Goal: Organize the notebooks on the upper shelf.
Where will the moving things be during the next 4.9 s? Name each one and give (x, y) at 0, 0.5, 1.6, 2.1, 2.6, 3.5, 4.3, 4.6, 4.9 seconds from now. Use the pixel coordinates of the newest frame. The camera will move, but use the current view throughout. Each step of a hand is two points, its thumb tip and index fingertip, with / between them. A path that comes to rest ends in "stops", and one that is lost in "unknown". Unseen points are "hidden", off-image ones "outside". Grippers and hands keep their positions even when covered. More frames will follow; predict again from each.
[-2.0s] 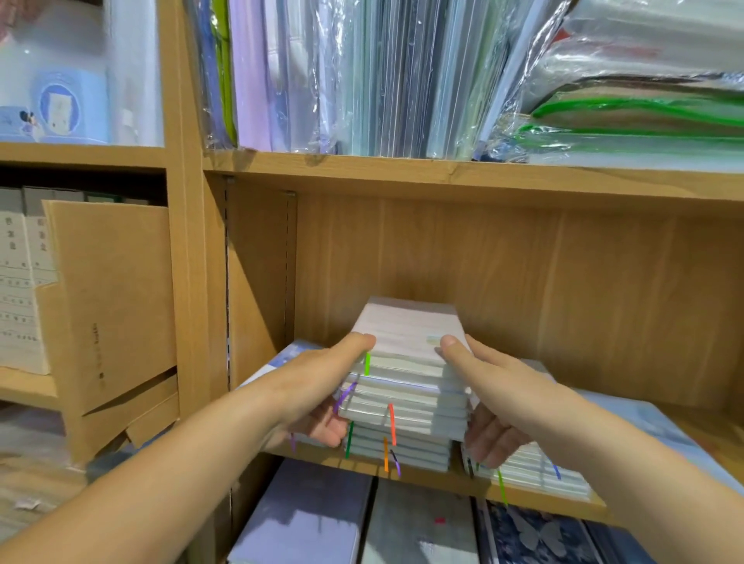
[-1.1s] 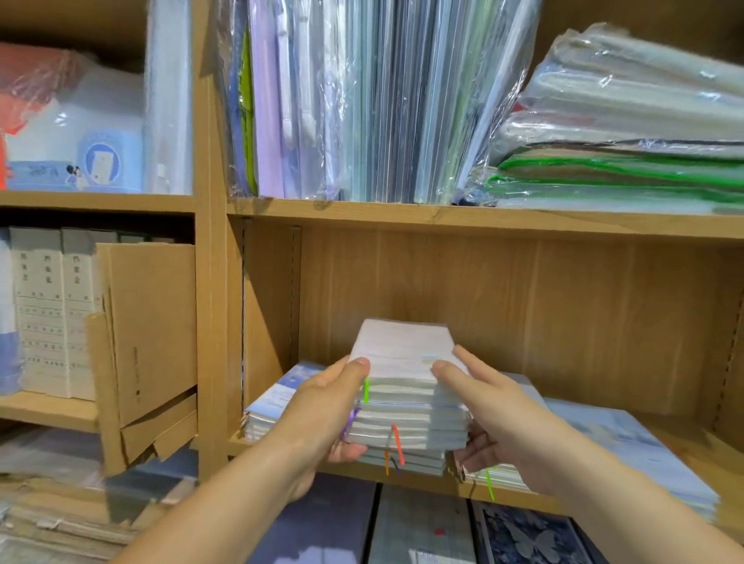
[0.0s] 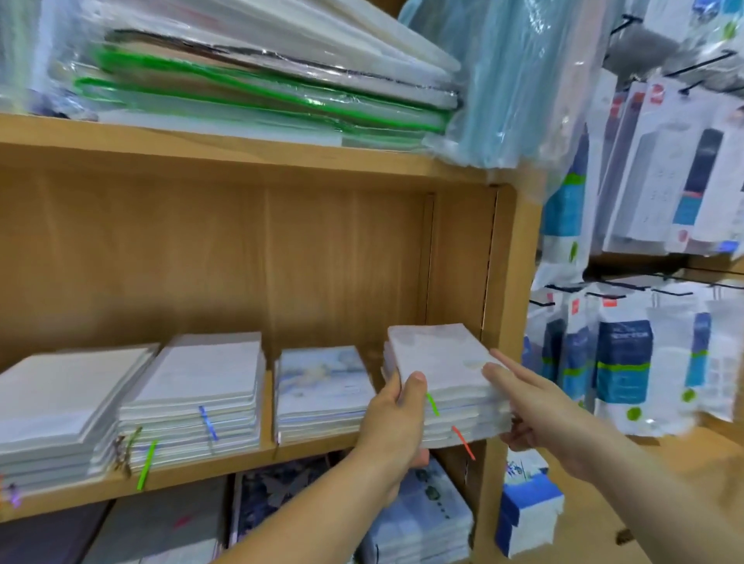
stack of pale pink notebooks: (444, 378) (437, 371) (427, 362) stops
left hand: (420, 368)/(425, 357) (429, 439)/(392, 436) (407, 410)/(397, 434) (411, 408)/(397, 425) (399, 415)/(399, 407) (408, 400)/(395, 394) (407, 384)/(395, 378) (415, 375)/(398, 383) (421, 366)/(400, 382)
right hand: (487, 360)/(484, 343) (464, 437)/(470, 414) (463, 402)/(468, 398) (460, 406)/(471, 392) (459, 404)/(470, 407) (462, 390)/(478, 404) (463, 374)/(480, 386) (462, 374)/(480, 387) (462, 362)/(470, 368)

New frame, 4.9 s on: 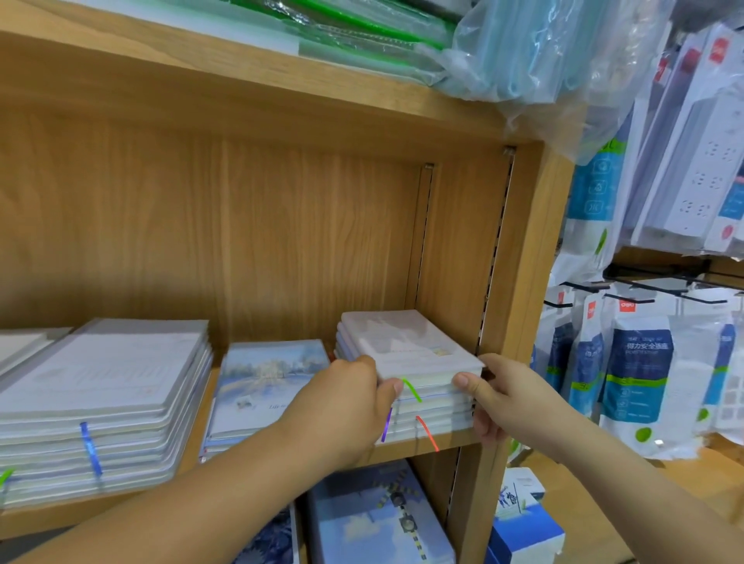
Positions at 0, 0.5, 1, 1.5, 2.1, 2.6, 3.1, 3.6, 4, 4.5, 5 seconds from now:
left hand: (399, 377)/(372, 396) (396, 372)/(371, 393) (393, 379)/(370, 395) (393, 398)/(363, 429) (387, 397)/(360, 426) (384, 399)/(366, 429) (381, 429)/(361, 454) (381, 429)/(362, 466) (369, 436)/(361, 460) (382, 427)/(361, 451) (369, 427)/(360, 457)
right hand: (453, 373)/(463, 381) (451, 370)/(469, 390) (458, 378)/(461, 392) (454, 389)/(467, 375) (450, 390)/(465, 384) (455, 391)/(470, 414) (453, 426)/(460, 407) (456, 427)/(464, 402) (458, 424)/(461, 410) (453, 419)/(457, 415) (454, 413)/(467, 430)

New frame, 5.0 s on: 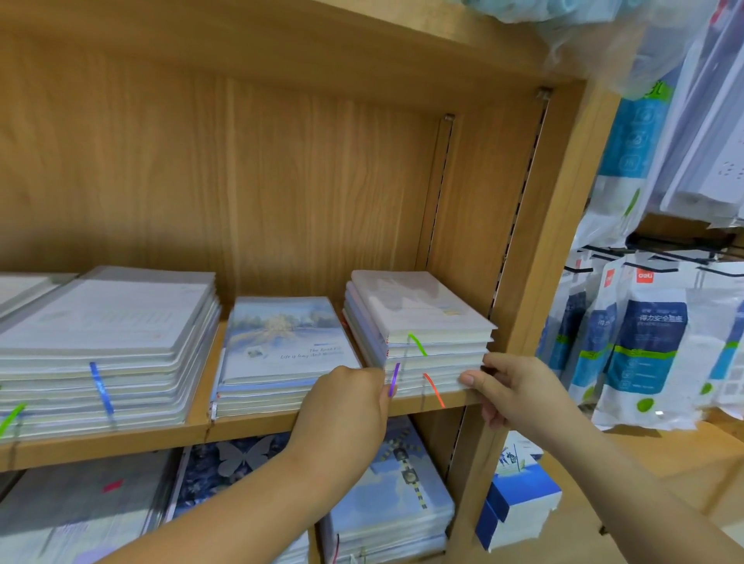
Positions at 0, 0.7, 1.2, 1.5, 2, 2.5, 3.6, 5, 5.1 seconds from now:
stack of blue landscape-cover notebooks: (286, 350) (286, 350) (286, 350) (286, 350) (286, 350) (286, 350) (281, 351) (268, 353) (268, 353)
left hand: (378, 383)/(368, 410) (402, 354)/(381, 368) (406, 333)/(380, 344) (404, 334)/(376, 343) (398, 348)/(375, 357) (289, 424)/(268, 439) (220, 412)/(216, 430) (198, 409)/(192, 421) (208, 402)/(201, 411)
right hand: (463, 373)/(475, 389) (466, 348)/(477, 354) (474, 328)/(475, 341) (467, 338)/(471, 345) (470, 336)/(479, 354) (368, 365)/(387, 397) (327, 404)/(342, 424) (325, 396)/(335, 368) (327, 391)/(326, 378)

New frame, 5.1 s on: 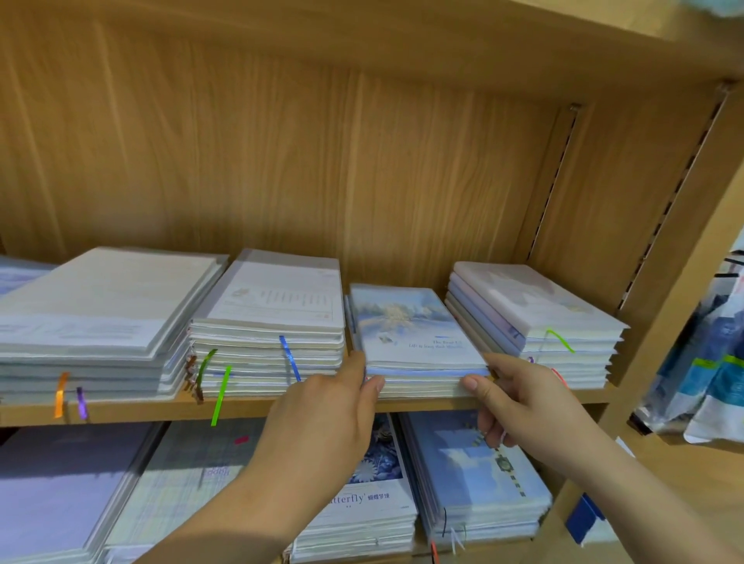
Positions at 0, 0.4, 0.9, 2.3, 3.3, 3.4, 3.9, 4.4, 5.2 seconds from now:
stack of blue landscape-cover notebooks: (413, 338) (413, 338) (413, 340) (413, 342) (414, 338) (415, 337) (412, 338) (362, 327) (362, 327)
left hand: (380, 379)/(367, 386) (380, 373)/(368, 386) (378, 371)/(358, 401) (378, 393)/(361, 430) (381, 393)/(365, 419) (385, 384)/(368, 403) (388, 366)/(370, 380) (204, 416)/(200, 422) (213, 389)/(220, 395)
right hand: (466, 378)/(468, 367) (466, 378)/(471, 346) (469, 372)/(468, 347) (468, 392)/(495, 419) (467, 393)/(486, 402) (469, 385)/(487, 384) (461, 372)/(498, 395) (289, 392)/(324, 398) (296, 396)/(340, 421)

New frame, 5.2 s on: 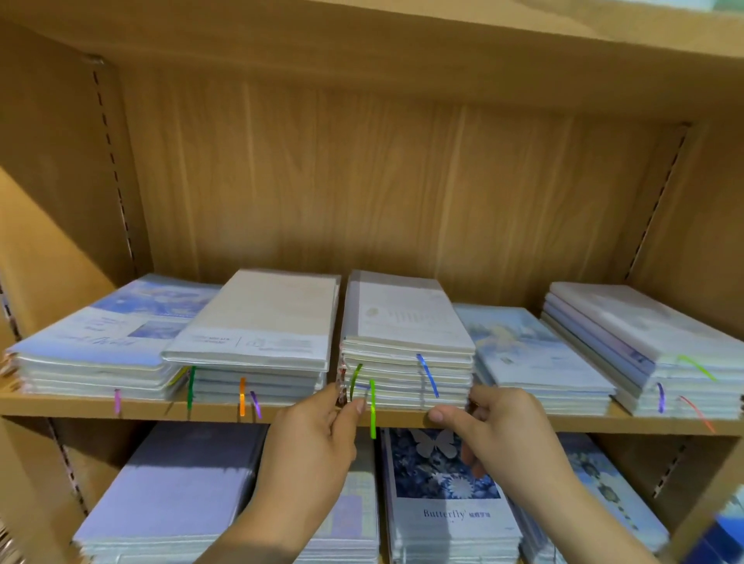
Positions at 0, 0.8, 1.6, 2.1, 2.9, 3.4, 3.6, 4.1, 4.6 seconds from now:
left hand: (357, 399)/(362, 404) (362, 404)/(345, 429) (358, 387)/(344, 417) (364, 376)/(345, 394) (361, 356)/(357, 382) (360, 366)/(358, 359) (362, 373)/(360, 363) (350, 367)/(361, 366) (358, 380)/(356, 348)
right hand: (430, 409)/(472, 436) (436, 408)/(468, 426) (446, 394)/(472, 414) (445, 376)/(476, 395) (454, 360)/(468, 381) (453, 364)/(467, 377) (456, 367)/(471, 360) (453, 363)/(476, 348) (453, 365)/(482, 389)

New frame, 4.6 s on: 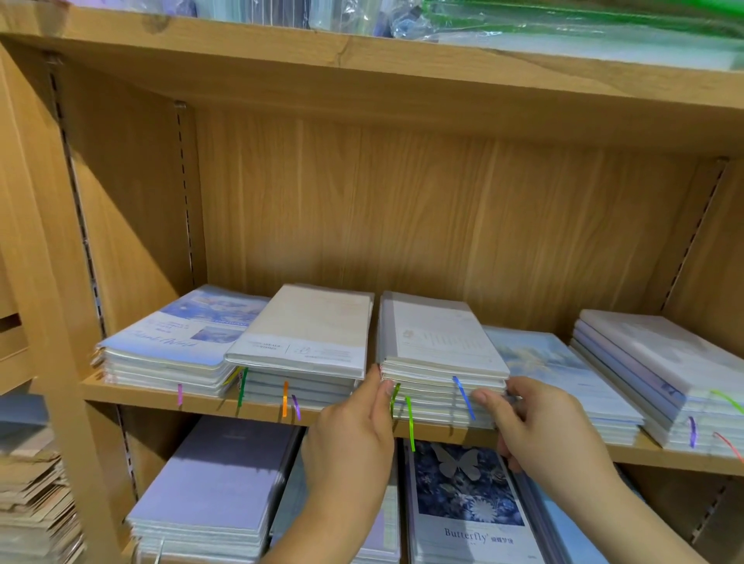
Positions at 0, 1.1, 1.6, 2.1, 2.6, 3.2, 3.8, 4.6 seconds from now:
left hand: (391, 390)/(388, 362) (406, 356)/(376, 362) (401, 354)/(375, 358) (399, 372)/(372, 362) (371, 387)/(355, 384) (392, 419)/(376, 423) (235, 407)/(217, 417) (235, 376)/(236, 367)
right hand: (479, 383)/(507, 409) (471, 378)/(516, 392) (480, 364)/(508, 387) (467, 388)/(512, 396) (486, 394)/(527, 411) (472, 411)/(510, 446) (318, 404)/(348, 433) (317, 384)/(353, 385)

